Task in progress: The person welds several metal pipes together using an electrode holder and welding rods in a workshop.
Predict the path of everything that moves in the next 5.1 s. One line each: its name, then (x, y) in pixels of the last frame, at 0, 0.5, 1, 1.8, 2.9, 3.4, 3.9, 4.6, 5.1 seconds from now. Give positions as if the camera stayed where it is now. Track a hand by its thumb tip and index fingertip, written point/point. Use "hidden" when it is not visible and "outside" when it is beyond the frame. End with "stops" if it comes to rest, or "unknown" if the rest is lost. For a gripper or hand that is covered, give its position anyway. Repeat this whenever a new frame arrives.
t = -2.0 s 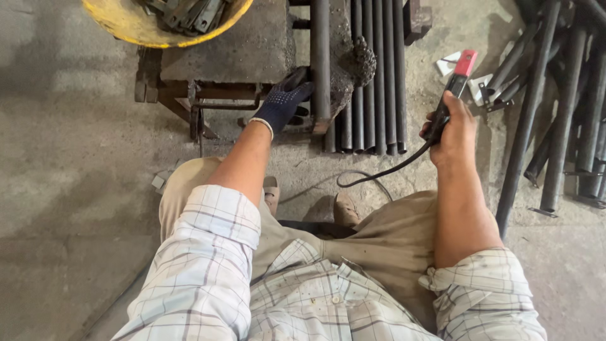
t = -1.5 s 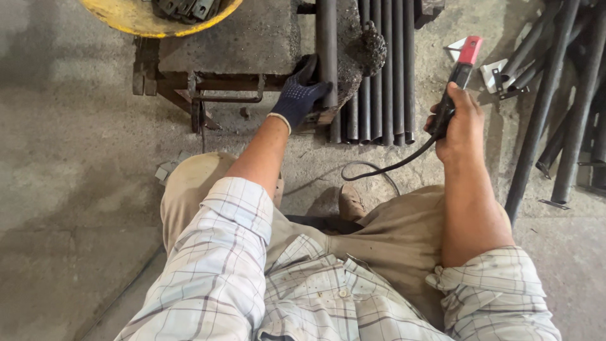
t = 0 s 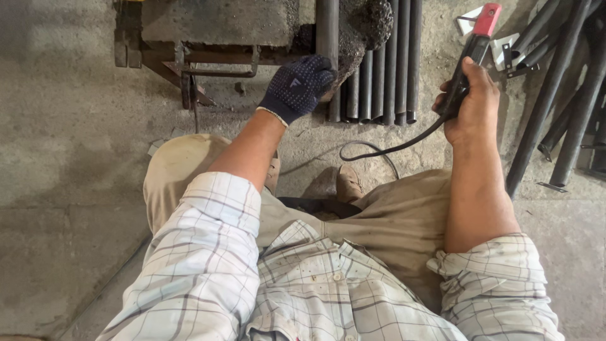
red and black electrode holder: (471, 57) (465, 58) (464, 75) (460, 73) (448, 67) (413, 76) (404, 87) (400, 92) (386, 98)
dark steel pipe: (328, 36) (331, 70) stops
flat metal bracket: hidden hidden hidden hidden (211, 10) (345, 92) (342, 92) (344, 83) (342, 85)
left hand: (326, 77)/(330, 74) (326, 58)/(325, 57) outside outside (213, 33)/(215, 30) (315, 80)/(313, 83) (312, 88)/(315, 89) (315, 86)/(312, 82) (315, 87)/(313, 84)
right hand: (470, 61)/(461, 74) (464, 61)/(456, 73) (465, 78)/(457, 85) (465, 76)/(455, 84) (436, 83)/(437, 79) (397, 118)/(414, 87) (384, 118)/(412, 86) (379, 121)/(408, 90) (367, 129)/(393, 94)

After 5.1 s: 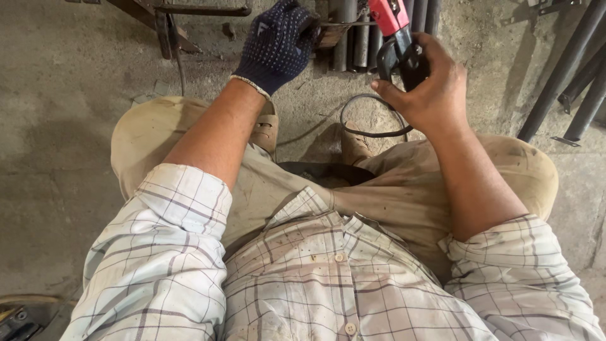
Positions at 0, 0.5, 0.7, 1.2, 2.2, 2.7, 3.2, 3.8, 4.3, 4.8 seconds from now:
red and black electrode holder: (402, 43) (427, 38) (434, 37) (425, 39) (382, 49) (384, 50) (384, 51) (382, 50) (382, 59) (393, 43)
right hand: (376, 82)/(411, 38) (398, 64)/(430, 37) (407, 59)/(440, 32) (396, 62)/(431, 39) (360, 88)/(395, 57) (359, 87)/(393, 57) (361, 86)/(394, 49) (358, 85)/(392, 59) (382, 66)/(382, 68) (368, 80)/(400, 48)

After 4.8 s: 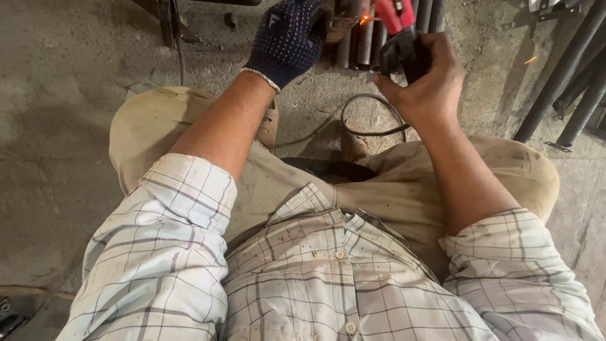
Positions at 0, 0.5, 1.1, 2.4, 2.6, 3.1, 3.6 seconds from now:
red and black electrode holder: (405, 40) (393, 47) (394, 55) (419, 37) (434, 44) (405, 42) (508, 32)
flat metal bracket: (348, 17) (347, 17) hidden hidden hidden hidden (372, 33)
left hand: (323, 23)/(321, 14) (323, 27)/(323, 11) (328, 20)/(322, 21) (320, 27)/(322, 4) (331, 22)/(327, 12) (332, 20)/(328, 14) (328, 21)/outside
right hand: (377, 76)/(411, 45) (372, 84)/(407, 53) (377, 80)/(392, 49) (399, 60)/(421, 42) (429, 47)/(441, 32) (378, 76)/(415, 33) (532, 23)/(509, 25)

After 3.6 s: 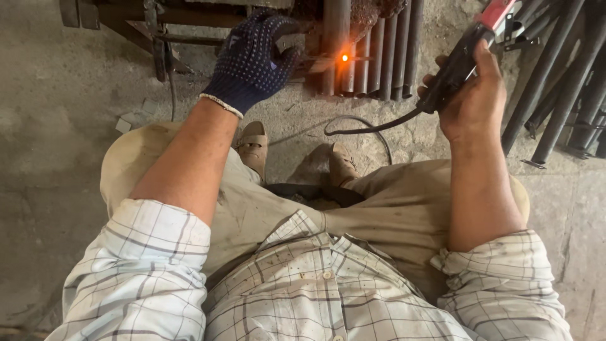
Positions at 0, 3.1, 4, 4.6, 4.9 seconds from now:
red and black electrode holder: (464, 55) (390, 33) (427, 49) (404, 75) (390, 82)
dark steel pipe: (337, 27) (325, 10) (345, 19) stops
short welding rod stub: hidden (356, 3) (415, 4) (391, 38) (364, 58)
left hand: (299, 48)/(294, 23) outside (306, 66)/(307, 58) stops
right hand: (482, 48)/(465, 48) (381, 63)/(405, 40) (421, 59)/(423, 46) (394, 98)/(403, 84) (372, 109)/(396, 76)

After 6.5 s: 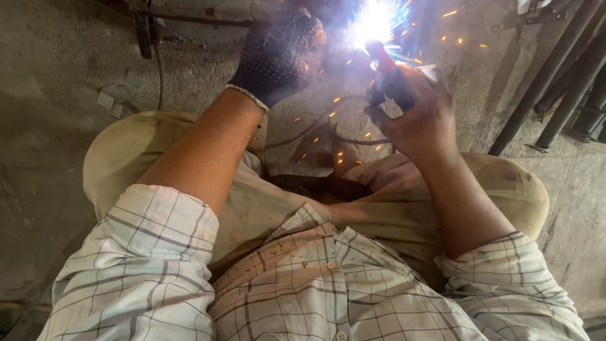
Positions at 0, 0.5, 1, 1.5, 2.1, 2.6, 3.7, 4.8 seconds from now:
red and black electrode holder: (392, 81) (446, 57) (481, 58) (494, 58) (430, 48) (401, 42) (434, 61) (467, 80)
flat metal bracket: hidden hidden (371, 48) (386, 50) (368, 55) stops
short welding rod stub: hidden hidden hidden outside outside outside (401, 36) hidden
left hand: (326, 45)/(319, 35) (318, 43)/(318, 35) (329, 46)/(316, 35) (321, 38)/(311, 32) (311, 31)/(309, 26) (313, 33)/(307, 28) outside outside
right hand: (372, 107)/(386, 77) (438, 63)/(440, 65) (504, 56)/(478, 43) (486, 67)/(468, 56) (409, 73)/(451, 36) (394, 66)/(440, 24) (426, 79)/(453, 54) (439, 100)/(451, 91)

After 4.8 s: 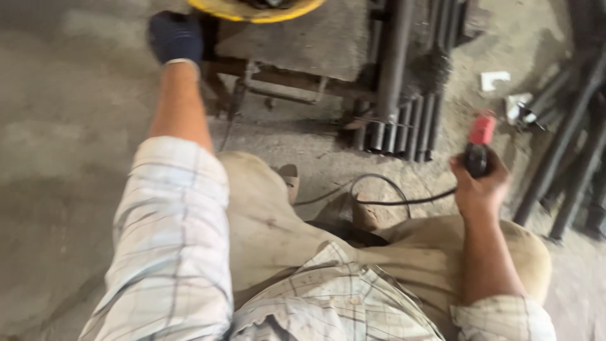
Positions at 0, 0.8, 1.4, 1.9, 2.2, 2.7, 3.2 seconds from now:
red and black electrode holder: (478, 147) (458, 136) (483, 130) (454, 141) (456, 156) (466, 152) (469, 151)
long welding rod: hidden (176, 37) (152, 131) (371, 140) (377, 152) (372, 153) (370, 147)
left hand: (190, 11)/(182, 19) (167, 62)/(164, 67) outside (379, 145)/(377, 139) (389, 152)/(392, 145) (386, 154)/(391, 146) (389, 147)/(384, 143)
right hand: (455, 161)/(465, 155) (440, 154)/(455, 142) (459, 146)/(466, 143) (443, 155)/(455, 139) (447, 163)/(460, 143) (449, 160)/(456, 151) (451, 159)/(460, 147)

